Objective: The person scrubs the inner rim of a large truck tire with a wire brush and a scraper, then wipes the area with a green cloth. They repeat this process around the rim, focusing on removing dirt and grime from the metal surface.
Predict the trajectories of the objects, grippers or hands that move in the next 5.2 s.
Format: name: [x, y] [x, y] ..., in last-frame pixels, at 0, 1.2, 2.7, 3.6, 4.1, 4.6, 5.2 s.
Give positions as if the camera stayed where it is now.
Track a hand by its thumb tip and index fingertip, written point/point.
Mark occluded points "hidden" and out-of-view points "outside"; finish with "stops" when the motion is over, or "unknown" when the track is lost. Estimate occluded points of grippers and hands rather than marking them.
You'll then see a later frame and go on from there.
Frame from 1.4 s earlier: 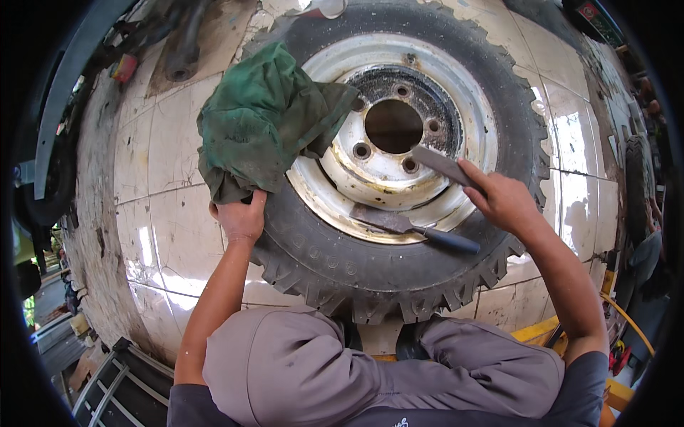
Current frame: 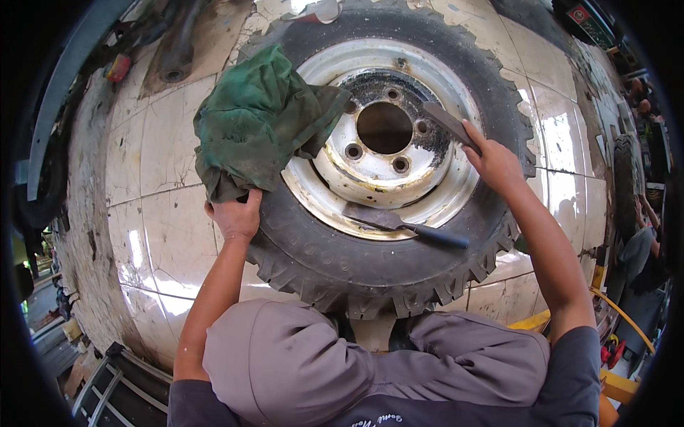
wire brush: [460, 131] [433, 171] [449, 155] [411, 165] [394, 165] [385, 165] [377, 141]
right hand: [467, 157]/[465, 129] [448, 191]/[448, 152] [470, 164]/[452, 146] [440, 174]/[424, 152] [417, 178]/[405, 157] [399, 180]/[395, 162] [383, 156]/[385, 138]

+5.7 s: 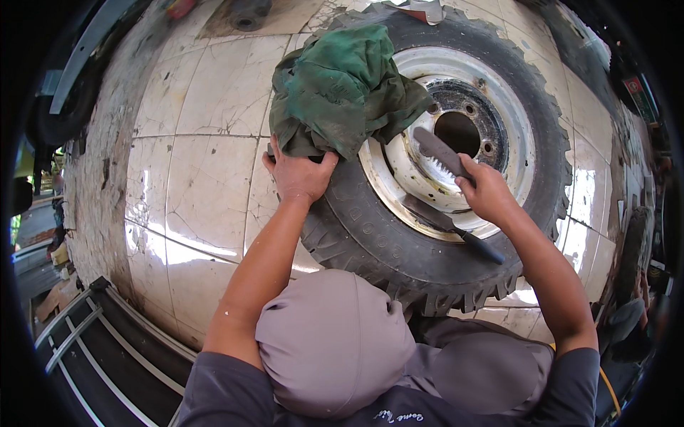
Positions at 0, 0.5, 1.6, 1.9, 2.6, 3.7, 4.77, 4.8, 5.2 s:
wire brush: [454, 163] [500, 149] [498, 161] [498, 161] [498, 161] [498, 162] [506, 188] [511, 184] [505, 142]
right hand: [458, 179]/[460, 154] [501, 171]/[510, 144] [423, 157]/[418, 152] [434, 149]/[431, 147] [422, 158]/[421, 156] [506, 195]/[507, 153] [508, 203]/[514, 178] [509, 203]/[516, 178] [499, 167]/[510, 140]

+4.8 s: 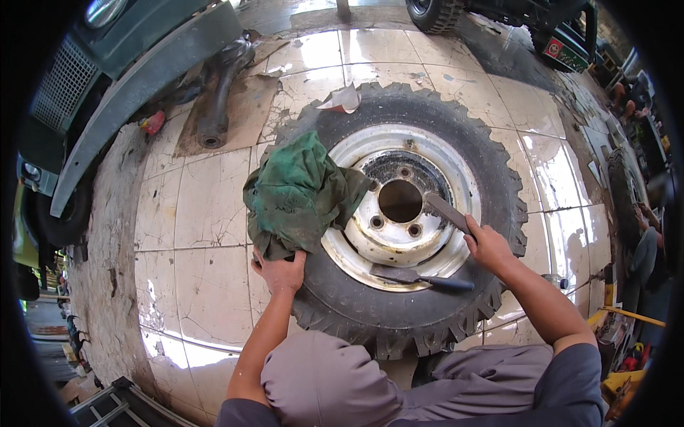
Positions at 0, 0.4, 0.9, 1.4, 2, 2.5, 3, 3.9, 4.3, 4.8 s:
wire brush: [457, 219] [440, 186] [431, 184] [428, 175] [415, 194] [414, 191] [461, 205] [475, 227] [475, 221] [477, 228]
left hand: [301, 248]/[267, 232] [299, 249]/[266, 233] [292, 250]/[265, 237] [299, 251]/[269, 234] [301, 251]/[267, 234] [302, 251]/[268, 235] [302, 248]/[269, 232] [305, 250]/[273, 244] stops
right hand: [464, 234]/[464, 211] [444, 209]/[447, 181] [437, 213]/[437, 186] [437, 201]/[433, 175] [430, 212]/[421, 187] [425, 213]/[420, 184] [466, 230]/[462, 205] [479, 249]/[481, 224] [466, 253]/[461, 231] [443, 278]/[431, 264]

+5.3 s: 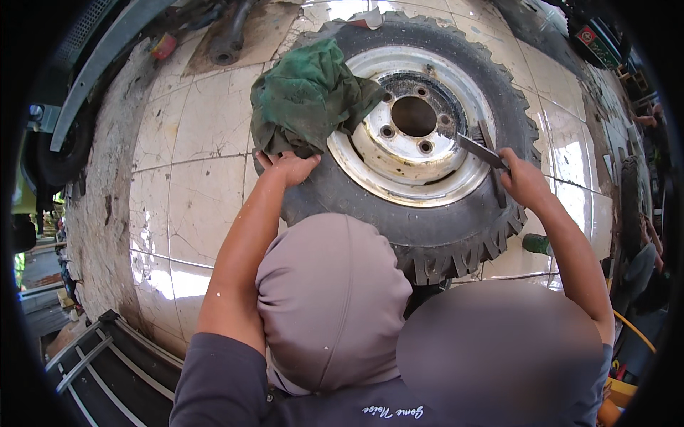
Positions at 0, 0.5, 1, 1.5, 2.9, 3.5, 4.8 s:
metal scraper with dark blue handle: [498, 161] [482, 153] [477, 155] [478, 152] [474, 148] [465, 145] [466, 143]
left hand: [325, 159]/[284, 144] [326, 174]/[278, 141] [326, 175]/[277, 144] unknown
right hand: [505, 171]/[503, 158] [494, 165]/[481, 143] [488, 163]/[459, 141] [488, 161]/[464, 138] [485, 159]/[459, 135] stops

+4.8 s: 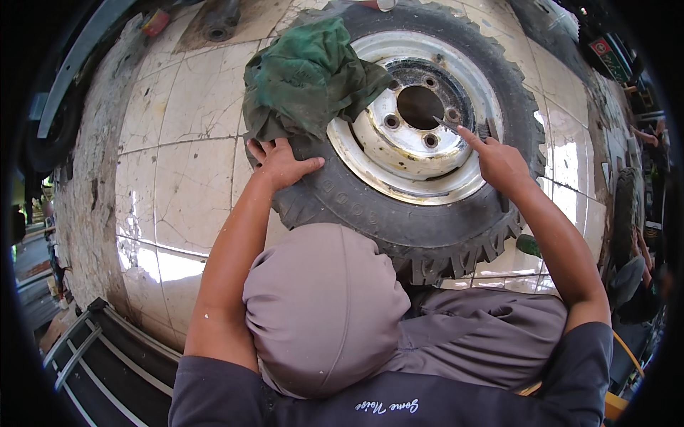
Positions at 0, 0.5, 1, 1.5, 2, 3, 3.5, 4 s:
metal scraper with dark blue handle: [476, 142] [479, 144] [483, 150] [489, 143] [494, 154] [494, 152] [492, 153] [497, 151]
right hand: [492, 158]/[462, 132] [492, 159]/[463, 133] [492, 159]/[463, 133] [491, 150]/[478, 128] [496, 158]/[467, 134] stops

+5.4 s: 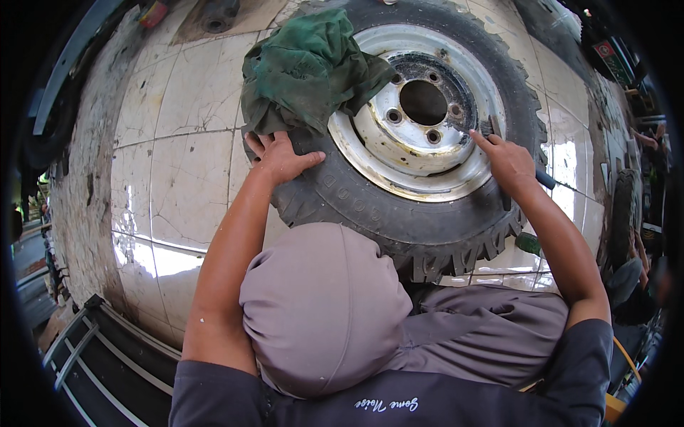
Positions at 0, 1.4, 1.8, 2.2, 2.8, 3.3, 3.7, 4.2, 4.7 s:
metal scraper with dark blue handle: [501, 154] [498, 151] [498, 153] [497, 155] [497, 136] [485, 139] [492, 142] stops
right hand: [499, 153]/[472, 130] [497, 152]/[472, 128] [498, 153]/[471, 129] [492, 155]/[472, 135] [485, 142]/[473, 129] stops

